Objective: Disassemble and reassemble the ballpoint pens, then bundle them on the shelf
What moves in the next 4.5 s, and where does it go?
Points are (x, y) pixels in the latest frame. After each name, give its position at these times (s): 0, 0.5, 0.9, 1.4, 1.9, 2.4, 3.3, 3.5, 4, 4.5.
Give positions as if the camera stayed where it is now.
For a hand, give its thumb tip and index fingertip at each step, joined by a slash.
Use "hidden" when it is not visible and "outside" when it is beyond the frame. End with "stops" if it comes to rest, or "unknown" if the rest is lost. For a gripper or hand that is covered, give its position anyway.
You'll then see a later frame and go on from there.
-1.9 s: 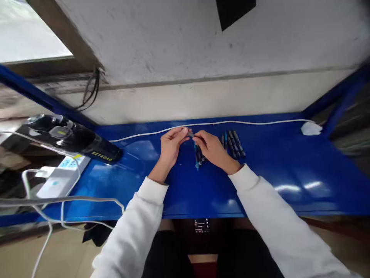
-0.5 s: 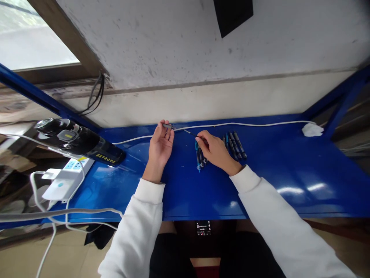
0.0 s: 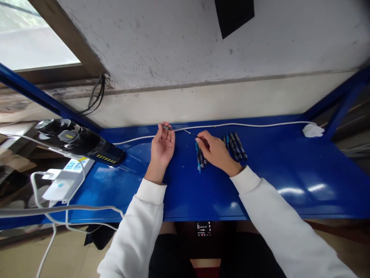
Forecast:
gray ballpoint pen: (169, 128) (173, 129) (175, 129) (182, 130) (187, 133) (188, 137) (177, 128) (177, 130) (179, 131) (183, 132)
left hand: (161, 124)/(164, 124) (166, 124)/(168, 123) (169, 125)/(170, 122) (177, 125)/(179, 125) (196, 137)/(194, 134) (197, 136)/(194, 138) (176, 123)/(177, 131) (183, 127)/(183, 137) (186, 129)/(186, 138) (192, 133)/(191, 135)

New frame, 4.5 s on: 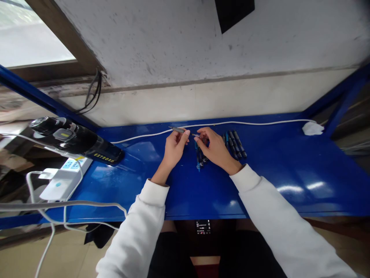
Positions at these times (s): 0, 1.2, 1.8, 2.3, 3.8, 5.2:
right hand: (196, 138)/(197, 134) (194, 139)/(197, 138) (194, 139)/(196, 137) (196, 138)/(196, 142) (195, 140)/(198, 146) (196, 137)/(197, 146)

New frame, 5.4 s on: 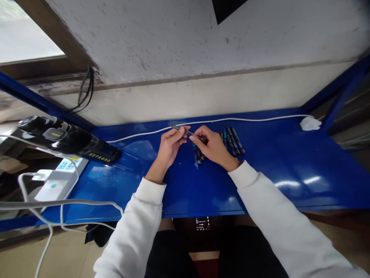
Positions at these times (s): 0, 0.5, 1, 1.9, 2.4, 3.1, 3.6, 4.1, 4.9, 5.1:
gray ballpoint pen: (186, 130) (185, 130) (186, 131) (196, 118) (207, 119) (221, 136) (223, 138) (239, 123) (246, 137) hidden
turquoise ballpoint pen: (195, 155) (195, 155) (195, 155) (195, 155) (195, 155) (195, 155) (195, 155) (195, 155) (183, 157) (182, 156)
left hand: (186, 129)/(188, 130) (185, 128)/(187, 131) (185, 129)/(189, 129) (195, 135)/(192, 128) (181, 127)/(181, 128) (184, 127)/(185, 130) (187, 128)/(187, 132) (200, 144)/(192, 147) (192, 145)/(191, 144) (192, 145)/(192, 144)
right hand: (190, 137)/(196, 140) (191, 136)/(195, 142) (194, 130)/(194, 146) (213, 114)/(213, 124) (226, 108)/(220, 121) (227, 112)/(228, 126) (233, 115)/(235, 127) (250, 109)/(244, 115) (241, 146)/(241, 135) (223, 149)/(227, 131)

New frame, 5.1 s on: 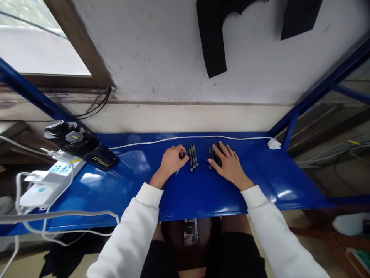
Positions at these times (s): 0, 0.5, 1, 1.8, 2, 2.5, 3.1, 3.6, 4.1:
turquoise ballpoint pen: (180, 161) (181, 163) (182, 162) (184, 147) (184, 143) (196, 134) (188, 145) (187, 150) (185, 151)
bunch of dark ballpoint pens: (217, 155) (216, 157) (218, 165) (221, 164) stops
left hand: (185, 156)/(185, 154) (184, 155)/(184, 153) (184, 154)/(184, 153) (181, 140)/(181, 139) (176, 137)/(176, 136) (177, 135)/(182, 139) (179, 140)/(178, 137) stops
right hand: (211, 160)/(214, 146) (213, 164)/(208, 152) (213, 174)/(207, 157) (194, 151)/(194, 144) (189, 140)/(190, 148) (197, 139)/(193, 141) (188, 150)/(188, 153) (186, 152)/(182, 155) (184, 154)/(182, 159)

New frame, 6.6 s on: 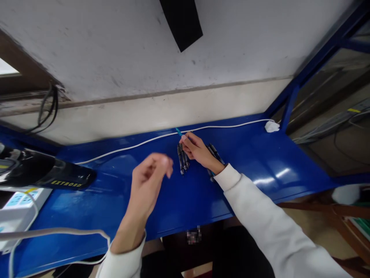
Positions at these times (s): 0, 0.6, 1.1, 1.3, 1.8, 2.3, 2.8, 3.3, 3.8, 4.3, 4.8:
turquoise ballpoint pen: (183, 137) (173, 138) (160, 134) (154, 133) (156, 134) (166, 135) (168, 140) (155, 136) (161, 136) stops
left hand: (162, 159)/(166, 160) (170, 136)/(167, 133) (156, 133)/(155, 128) (149, 132)/(148, 129) (151, 133)/(151, 130) (164, 136)/(163, 132) (174, 139)/(172, 137) (155, 133)/(154, 134) (166, 135)/(165, 134) (170, 138)/(169, 134) (169, 138)/(168, 134)
right hand: (181, 135)/(184, 143) (176, 142)/(180, 149) (179, 143)/(178, 145) (179, 143)/(179, 145) (178, 143)/(177, 144) (178, 143)/(177, 144) (177, 146)/(187, 150) (177, 141)/(189, 148) (179, 143)/(180, 149) stops

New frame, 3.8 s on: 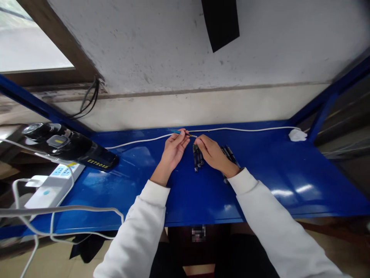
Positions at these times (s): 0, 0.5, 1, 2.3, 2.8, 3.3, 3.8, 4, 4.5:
turquoise ballpoint pen: (180, 132) (182, 133) (181, 134) (189, 137) stops
left hand: (185, 131)/(184, 131) (189, 134)/(188, 131) (189, 134)/(187, 131) (197, 139)/(194, 136) (195, 138)/(193, 135) (196, 138)/(193, 136) (193, 137)/(192, 134) stops

